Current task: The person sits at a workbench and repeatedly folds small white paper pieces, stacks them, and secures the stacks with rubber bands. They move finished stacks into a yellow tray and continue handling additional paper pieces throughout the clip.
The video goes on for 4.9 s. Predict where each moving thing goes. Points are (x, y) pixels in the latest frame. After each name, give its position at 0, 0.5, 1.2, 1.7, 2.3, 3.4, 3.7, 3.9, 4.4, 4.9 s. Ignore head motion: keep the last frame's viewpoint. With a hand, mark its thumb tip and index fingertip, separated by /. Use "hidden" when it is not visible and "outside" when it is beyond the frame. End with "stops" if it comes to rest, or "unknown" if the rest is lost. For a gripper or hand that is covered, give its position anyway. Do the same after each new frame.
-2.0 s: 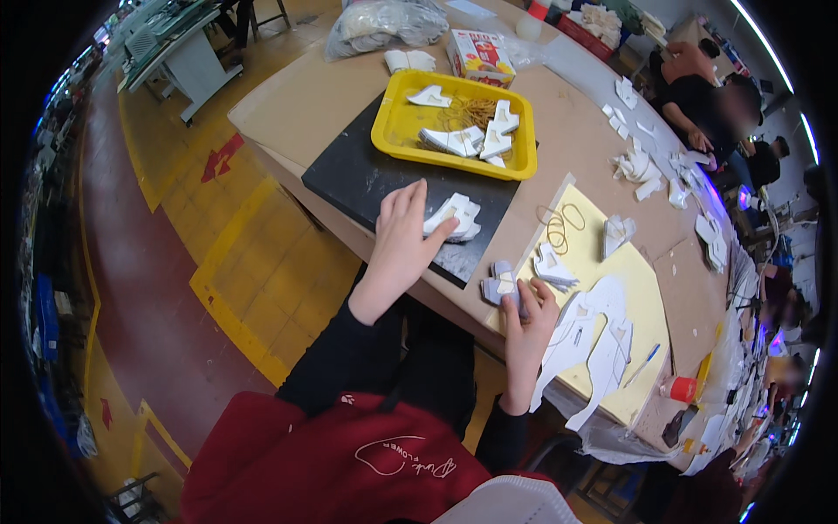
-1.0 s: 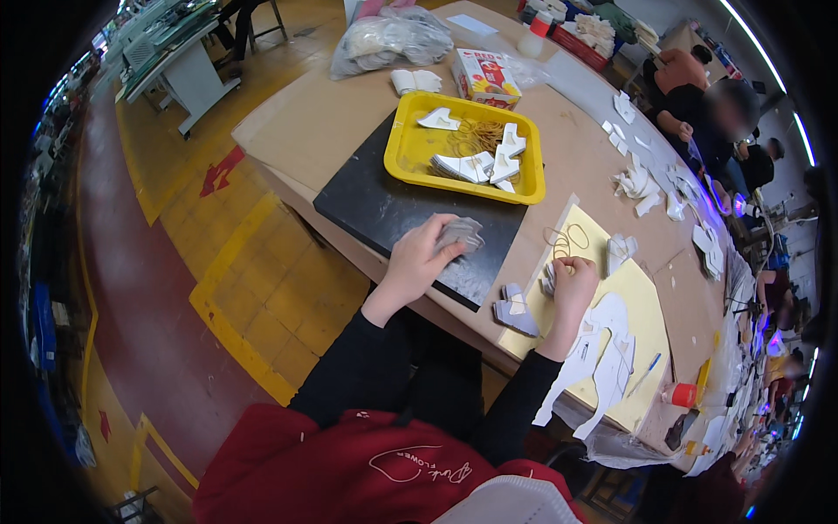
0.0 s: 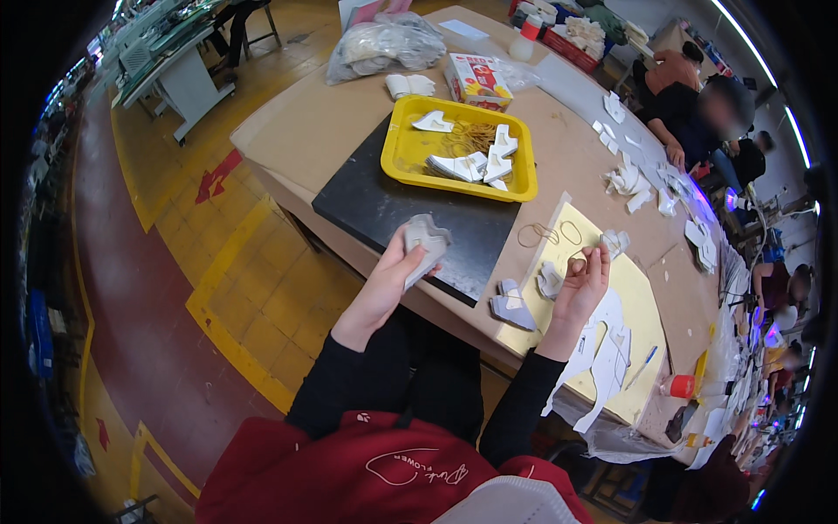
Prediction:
stack of white paper pieces: (424, 246) (466, 241) (463, 244) (465, 244) (478, 263) (496, 266) (471, 275) (469, 261) (476, 258) (500, 257)
tan rubber band: (579, 254) (553, 255) (504, 256) (521, 249) (524, 248) (545, 267) (489, 281) (482, 264) (480, 253) (506, 253)
left hand: (424, 244)/(431, 219) (461, 258)/(466, 213) (449, 237)/(480, 232) (457, 238)/(476, 226) (473, 263)/(482, 252) (483, 271)/(484, 255) (474, 281)/(470, 267) (467, 266)/(463, 251) (474, 266)/(472, 247) (477, 260)/(484, 246)
right hand: (597, 253)/(599, 242) (466, 269)/(477, 237) (500, 263)/(503, 243) (511, 258)/(519, 248) (486, 281)/(512, 230) (534, 281)/(529, 233) (492, 304)/(488, 305) (513, 283)/(508, 299) (521, 267)/(510, 238) (496, 265)/(512, 244)

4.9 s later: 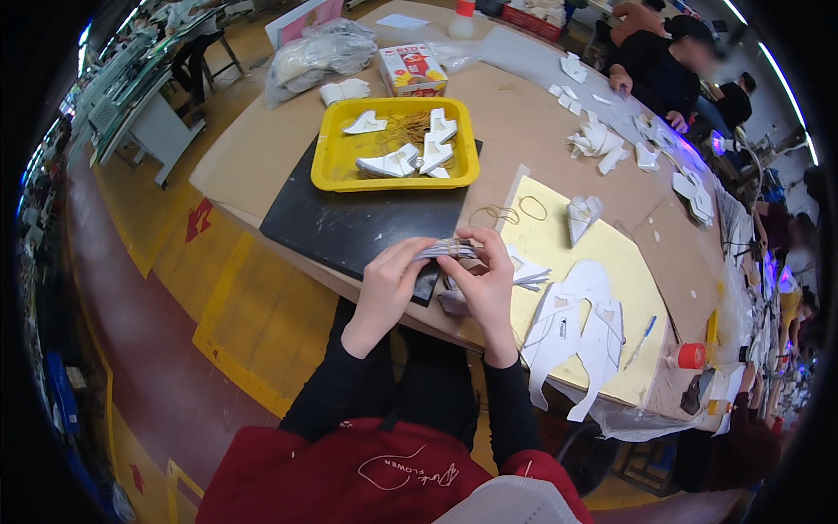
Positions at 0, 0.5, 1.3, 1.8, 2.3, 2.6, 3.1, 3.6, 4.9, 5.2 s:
stack of white paper pieces: (450, 249) (529, 267) (605, 259) stops
stack of grey-backed white paper pieces: (454, 300) (454, 300) (449, 293) (425, 301) (422, 332) (402, 334) (382, 318) (411, 326) (416, 259) (414, 257)
tan rubber band: hidden (461, 291) (450, 297) (443, 300) (438, 338) (425, 344) (505, 377) hidden hidden hidden
left hand: (423, 257)/(427, 242) (428, 235)/(428, 212) (432, 227)/(437, 221) (441, 324)/(438, 275) (438, 349)/(436, 298) (413, 348)/(421, 310) (378, 309)/(391, 289) (427, 354)/(419, 293) (326, 296)/(344, 284) (312, 316)/(346, 302)
right hand: (445, 259)/(460, 234) (540, 275)/(551, 260) (467, 322)/(461, 291) (437, 334)/(448, 305) (442, 348)/(445, 343) (439, 362)/(433, 368) (509, 387)/(576, 330) (423, 359)/(439, 313) (435, 267)/(448, 236) (418, 306)/(427, 276)

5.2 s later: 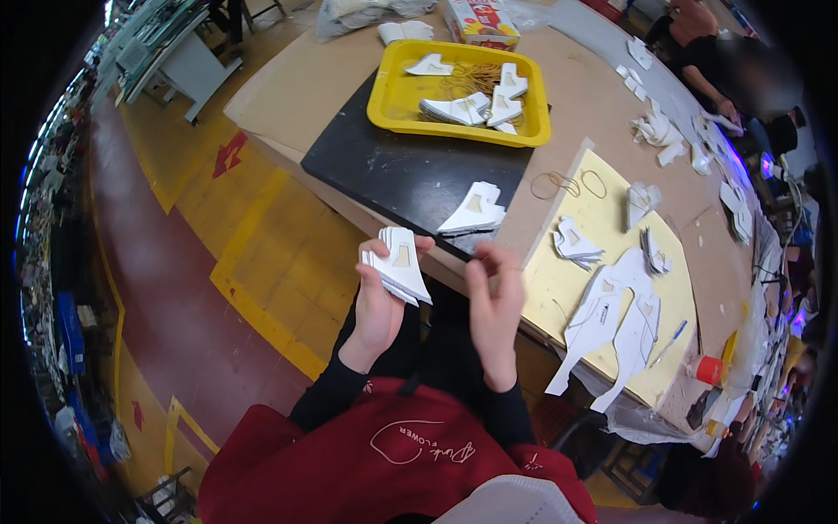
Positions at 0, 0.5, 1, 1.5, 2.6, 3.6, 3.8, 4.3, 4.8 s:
stack of grey-backed white paper pieces: (474, 212) (474, 212) (474, 212) (474, 212) (474, 212) (474, 212) (474, 212) (474, 212) (465, 181)
small stack of white paper pieces: (399, 265) (575, 228) stops
thick stack of white paper pieces: (457, 109) (457, 109) (457, 109) (462, 107) (483, 335) (391, 248) (383, 203) (506, 219) (488, 179)
tan rubber band: hidden hidden hidden (466, 109) (541, 294) (436, 289) (485, 313) (586, 323) hidden
left hand: (355, 263)/(393, 252) (426, 281)/(417, 233) (438, 120)/(434, 104) (455, 122)/(443, 92) (463, 333)/(487, 292) (369, 240)/(405, 232) (362, 193)/(401, 177) (506, 240)/(494, 204) (482, 209)/(474, 146)
right hand: (469, 266)/(484, 235) (581, 252)/(587, 237) (588, 239)/(603, 222) (560, 237)/(571, 221) (582, 277)/(575, 272) (462, 291)/(469, 294) (473, 303)/(480, 310) (608, 325)/(612, 326) (554, 124)/(551, 115)

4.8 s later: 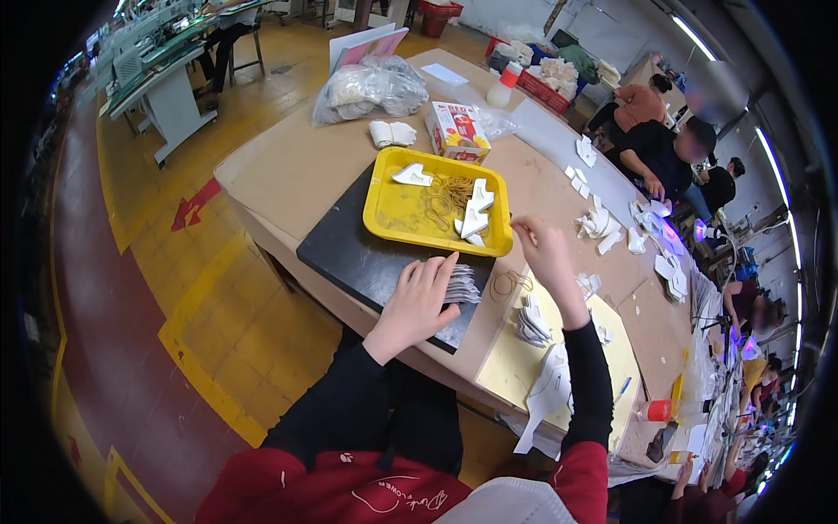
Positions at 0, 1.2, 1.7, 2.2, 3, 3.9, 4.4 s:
stack of grey-backed white paper pieces: (461, 290) (459, 306) (460, 307) (463, 300) (460, 293) (457, 326) (468, 335)
thick stack of white paper pieces: (461, 280) (464, 304) (461, 302) (457, 294) (443, 282) (427, 323) (436, 334)
white paper piece: (482, 195) (504, 232) (472, 288) hidden hidden hidden hidden
left hand: (454, 305)/(452, 252) (459, 325)/(462, 281) (457, 324)/(462, 275) (457, 317)/(456, 266) (452, 313)/(442, 256) (400, 295)/(438, 293) (404, 300)/(451, 301)
right hand: (516, 232)/(513, 223) (522, 235)/(525, 220) (473, 297)/(473, 284) (510, 386)/(527, 352) (469, 288)/(490, 263) (477, 334)/(496, 303) (466, 346)/(474, 326)

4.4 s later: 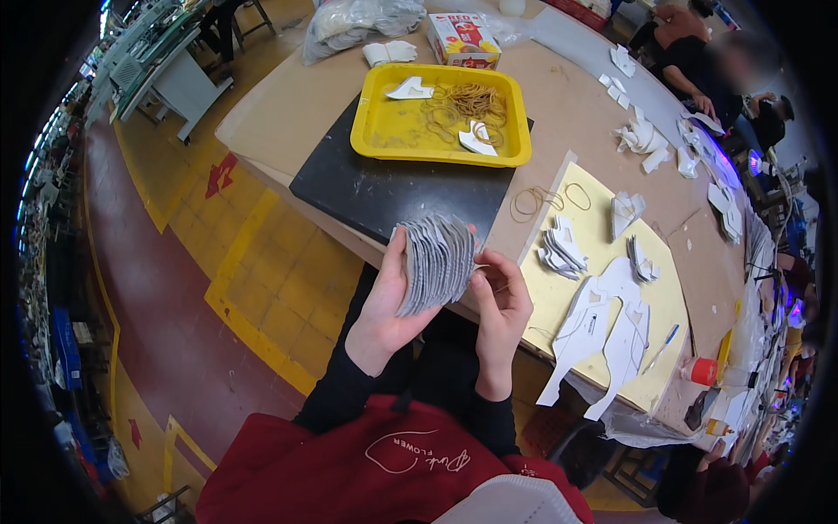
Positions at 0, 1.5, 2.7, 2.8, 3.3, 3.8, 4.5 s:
stack of grey-backed white paper pieces: (437, 262) (407, 237) (417, 212) (417, 212) (357, 270) (383, 332) (411, 309)
thick stack of white paper pieces: (437, 262) (407, 237) (417, 212) (417, 212) (357, 270) (383, 332) (411, 309)
tan rubber band: (484, 267) hidden hidden hidden hidden (425, 324) (447, 363)
left hand: (398, 225)/(455, 222) (380, 222)/(414, 204) (412, 223)/(416, 184) (410, 222)/(413, 183) (325, 255)/(379, 254) (355, 311)/(392, 295) (394, 316)/(422, 290)
right hand: (473, 276)/(484, 251) (494, 298)/(489, 283) (417, 223)/(444, 185) (416, 224)/(444, 185) (429, 266)/(419, 243) (397, 373)/(382, 308) (489, 444)/(476, 436)

